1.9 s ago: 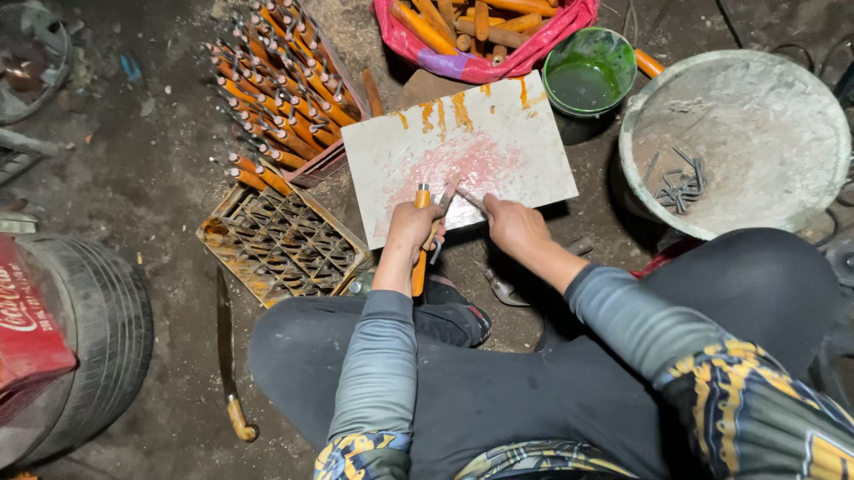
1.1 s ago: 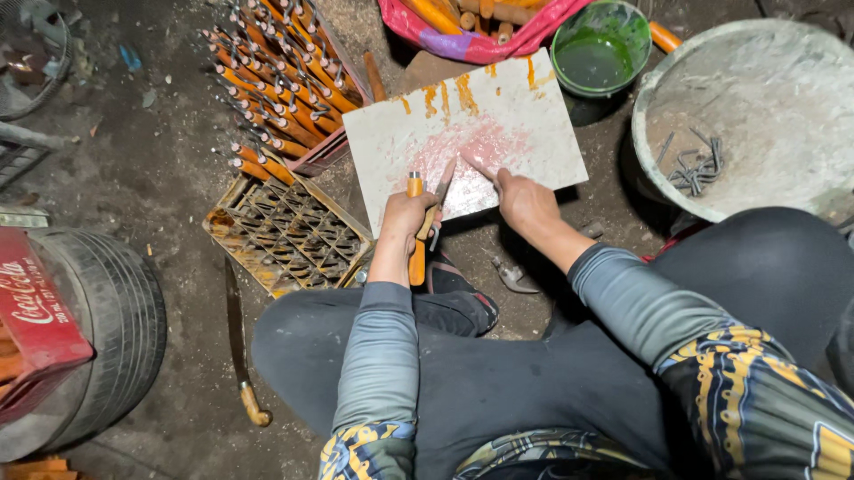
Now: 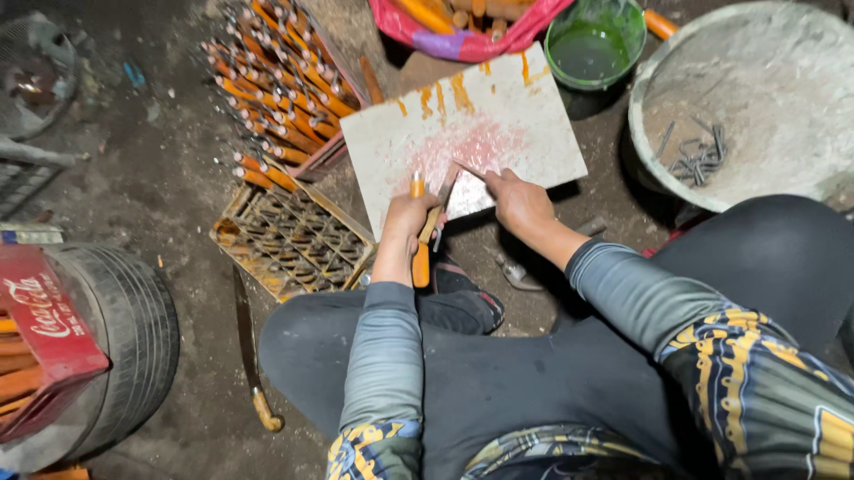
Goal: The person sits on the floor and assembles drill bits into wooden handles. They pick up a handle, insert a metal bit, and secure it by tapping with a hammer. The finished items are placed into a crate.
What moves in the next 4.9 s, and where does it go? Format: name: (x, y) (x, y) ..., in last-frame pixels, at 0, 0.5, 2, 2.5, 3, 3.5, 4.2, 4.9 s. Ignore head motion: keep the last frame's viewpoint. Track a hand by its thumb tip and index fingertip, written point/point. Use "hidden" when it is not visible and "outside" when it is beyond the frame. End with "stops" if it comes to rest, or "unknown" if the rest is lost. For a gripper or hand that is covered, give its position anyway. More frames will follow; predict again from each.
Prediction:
orange wooden handle with metal ferrule: (419, 231) (418, 231) (420, 231) (418, 231) (420, 233) (422, 236) (408, 227) (392, 217)
left hand: (435, 198)/(438, 203) (433, 196)/(435, 201) (434, 194)/(438, 200) (430, 194)/(436, 202) (432, 196)/(437, 206) (425, 196)/(427, 202) (419, 196)/(417, 201) (400, 187)/(392, 191)
right hand: (503, 195)/(491, 182) (495, 208)/(483, 198) (499, 193)/(494, 184) (497, 192)/(492, 187) (492, 202)/(488, 196) (489, 201)/(495, 196) (493, 192)/(501, 198) (499, 213)/(497, 198)

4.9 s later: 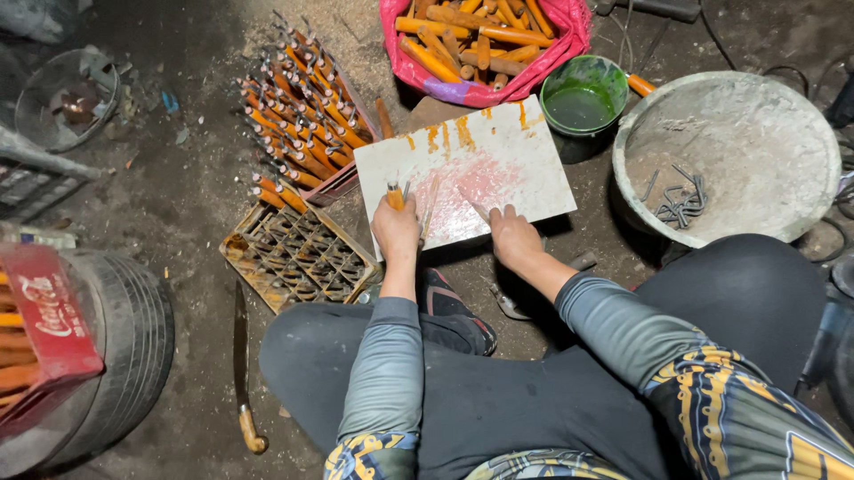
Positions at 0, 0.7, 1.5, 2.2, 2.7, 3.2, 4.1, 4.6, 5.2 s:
orange wooden handle with metal ferrule: (400, 224) (403, 243) (405, 197) (408, 195) (409, 196) (414, 194) (419, 195) (420, 193) (413, 191)
bent metal bit: (480, 209) (477, 205) (474, 200) (494, 193) (491, 189) (508, 193) (511, 184) (514, 194) (519, 180)
thin wooden spatula stick: (427, 217) (439, 252) stops
left hand: (411, 197)/(402, 201) (417, 206)/(418, 213) (437, 174)/(414, 181) (433, 175)/(411, 170) (433, 179)/(409, 170) (433, 183)/(405, 173) (439, 179)/(421, 169) (442, 182)/(426, 171) (435, 180)/(417, 159)
right hand: (499, 232)/(498, 218) (464, 212)/(466, 211) (488, 204)/(499, 207) (508, 198)/(501, 207) (500, 186)/(504, 198) (524, 194)/(530, 194) (517, 198)/(526, 206) (532, 190)/(537, 191) (524, 184)/(533, 186)

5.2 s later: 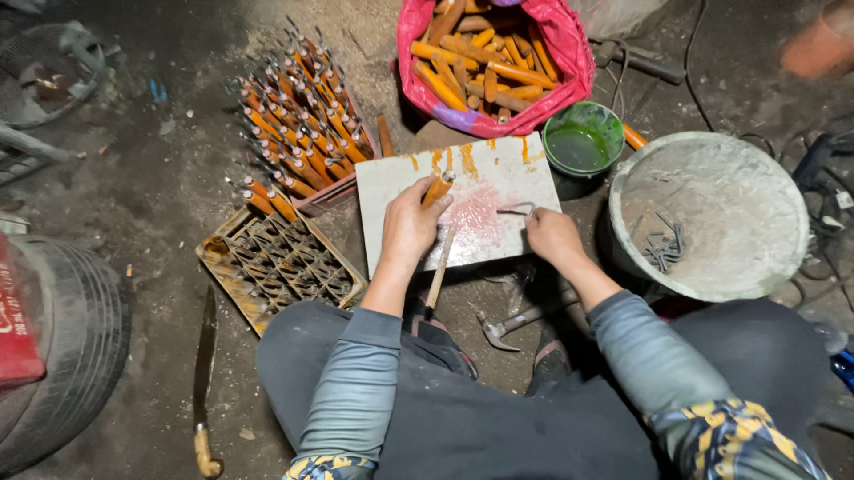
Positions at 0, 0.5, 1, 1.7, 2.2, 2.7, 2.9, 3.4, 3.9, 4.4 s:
orange wooden handle with metal ferrule: (424, 205) (441, 206) (450, 211) (454, 222) (447, 207) (451, 205) (451, 203) (453, 205) (451, 202) (444, 218)
bent metal bit: (519, 208) (525, 176) (542, 184) (522, 202) (532, 174) (515, 187) (516, 189) (514, 190) (516, 189) (517, 203)
left hand: (448, 197)/(431, 176) (470, 204)/(457, 176) (483, 215)/(480, 186) (482, 229)/(481, 202) (472, 208)/(464, 178) (475, 208)/(469, 180) (475, 206)/(468, 178) (477, 208)/(468, 179) (475, 206)/(467, 178) (472, 227)/(479, 199)
right hand: (525, 212)/(531, 215) (543, 198)/(540, 215) (554, 211)/(564, 214) (535, 228)/(547, 224) (547, 198)/(541, 219) (527, 210)/(523, 228) (527, 213)/(524, 230) (515, 216)/(513, 229) (523, 219)/(522, 237) (535, 228)/(546, 226)

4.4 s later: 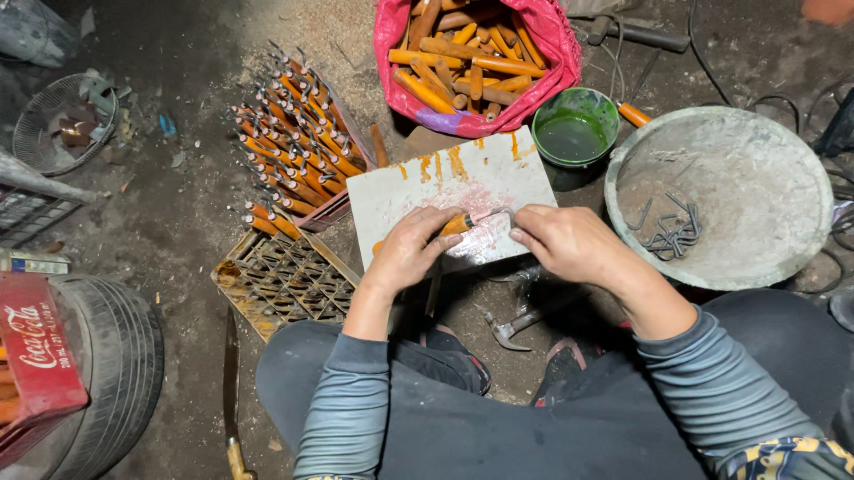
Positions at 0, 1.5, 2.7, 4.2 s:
orange wooden handle with metal ferrule: (426, 235) (426, 253) (446, 246) (429, 251)
bent metal bit: (496, 212) (503, 204) (488, 199) (488, 231)
left hand: (455, 240)/(459, 211) (445, 244)/(456, 246) (457, 225)/(465, 216) (452, 252)/(456, 229)
right hand: (516, 236)/(528, 231) (538, 221)/(545, 216) (502, 225)/(498, 239) (503, 255)/(517, 247)

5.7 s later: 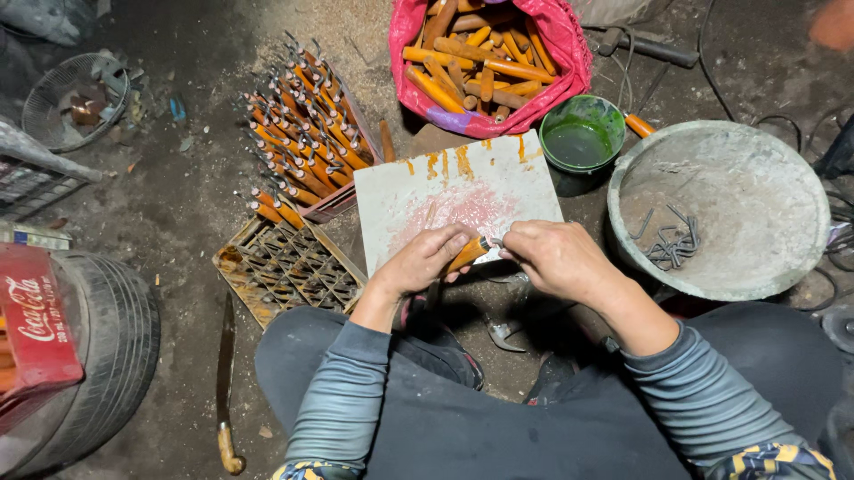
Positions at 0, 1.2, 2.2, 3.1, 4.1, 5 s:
orange wooden handle with metal ferrule: (451, 264) (449, 264) (454, 277) (447, 276) (442, 267) (434, 236)
bent metal bit: (495, 241) (497, 245) (499, 253) (498, 247) (514, 233) (497, 210)
left hand: (465, 241)/(478, 244) (470, 266)/(478, 236) (468, 248)/(484, 250) (466, 248)/(478, 260) (467, 261)/(478, 262) (463, 236)/(454, 215)
right hand: (513, 258)/(511, 247) (524, 257)/(518, 248) (531, 265)/(521, 254) (532, 261)/(529, 251) (540, 250)/(550, 242) (514, 235)/(516, 258)

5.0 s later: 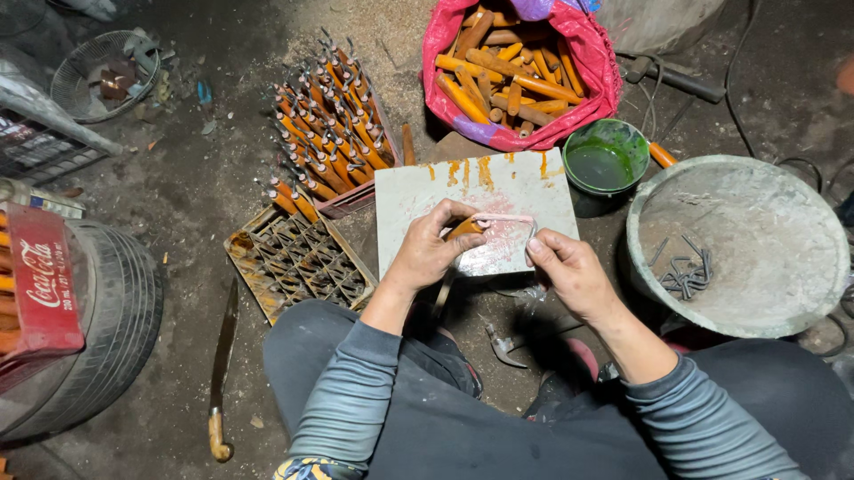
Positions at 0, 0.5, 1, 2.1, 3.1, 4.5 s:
orange wooden handle with metal ferrule: (451, 239) (430, 218) (428, 216) (460, 229) (466, 253) (502, 245)
bent metal bit: (516, 219) (513, 229) (506, 251) (517, 210) (513, 241) (485, 163)
left hand: (481, 241)/(473, 219) (441, 195)/(435, 190) (445, 202)/(432, 198) (487, 223)/(468, 210) (492, 252)/(496, 232) (489, 208)/(489, 194)
right hand: (531, 245)/(531, 267) (527, 237)/(524, 253) (518, 255)/(522, 276) (525, 230)/(522, 249) (528, 260)/(526, 249) (498, 247)/(490, 253)

